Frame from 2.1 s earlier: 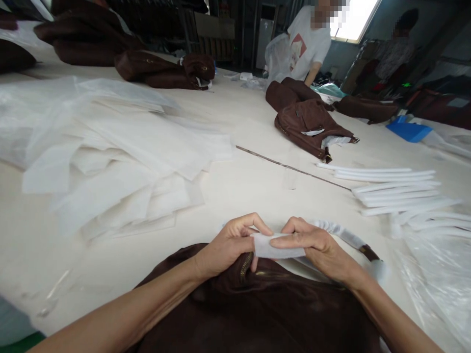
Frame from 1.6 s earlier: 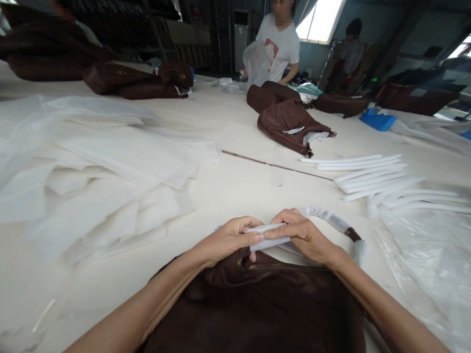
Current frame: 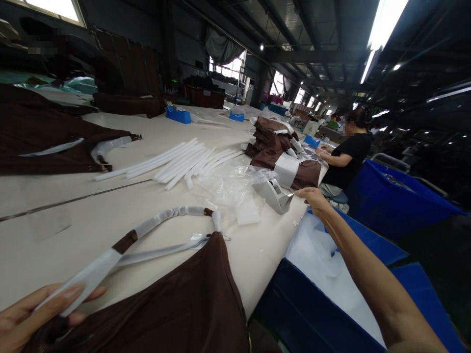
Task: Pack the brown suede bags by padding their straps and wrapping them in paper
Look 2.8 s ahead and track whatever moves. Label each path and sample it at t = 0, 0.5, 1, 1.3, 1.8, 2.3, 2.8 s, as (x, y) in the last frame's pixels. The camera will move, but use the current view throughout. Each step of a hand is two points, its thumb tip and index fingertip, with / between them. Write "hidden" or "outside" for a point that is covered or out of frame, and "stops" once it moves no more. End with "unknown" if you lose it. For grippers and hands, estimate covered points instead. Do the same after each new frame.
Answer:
brown suede bag: hidden (156, 333) outside outside outside outside (127, 329)
small white strap wrapper: hidden (87, 281) (69, 297) (75, 294) (73, 298) (78, 293) (82, 289)
piece of clear tape: (293, 194) (287, 219) (74, 296) (79, 299) hidden hidden hidden
right hand: (293, 190)/(296, 196) (283, 214)/(288, 220) (70, 292)/(101, 295) (74, 297)/(101, 304) (70, 308)/(90, 310) (73, 295)/(86, 297) (89, 293)/(86, 300)

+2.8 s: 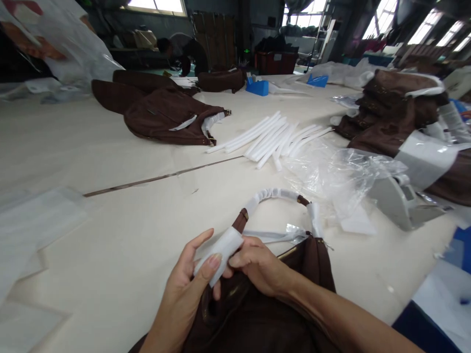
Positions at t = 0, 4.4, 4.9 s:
brown suede bag: (261, 314) (230, 215) (230, 215)
white padding sheet: hidden (435, 278) outside
right hand: (230, 264)/(227, 268) (417, 296)/(423, 299) outside

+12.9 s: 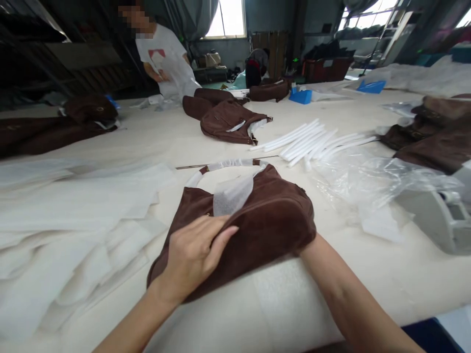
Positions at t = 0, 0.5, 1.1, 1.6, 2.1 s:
brown suede bag: (235, 230) (234, 233) (236, 236) (246, 231) (247, 228)
left hand: (231, 234)/(232, 228) (260, 244)/(259, 238) (170, 195)/(174, 194) (232, 265)/(231, 234) (219, 258)/(216, 250)

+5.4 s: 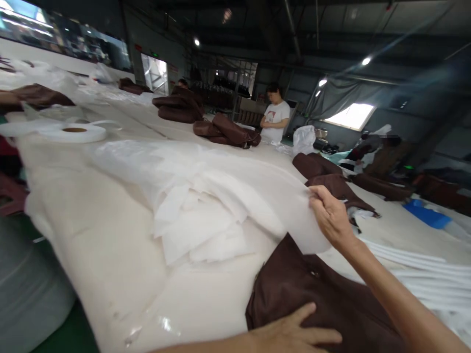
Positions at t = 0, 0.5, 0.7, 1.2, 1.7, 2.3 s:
brown suede bag: hidden (329, 331) (328, 329) (331, 306) (332, 302) (334, 298)
large white wrapping paper sheet: (283, 204) outside outside outside outside outside

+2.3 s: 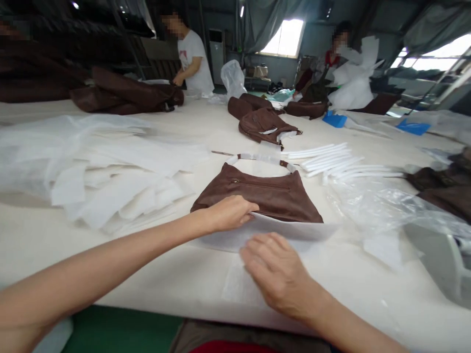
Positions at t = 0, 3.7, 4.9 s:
brown suede bag: (258, 198) (247, 208) (247, 208)
bunch of white foam tubes: (316, 152) (316, 152) (292, 146)
right hand: (253, 261)/(244, 248) (321, 196)/(315, 185) (284, 152)/(292, 143)

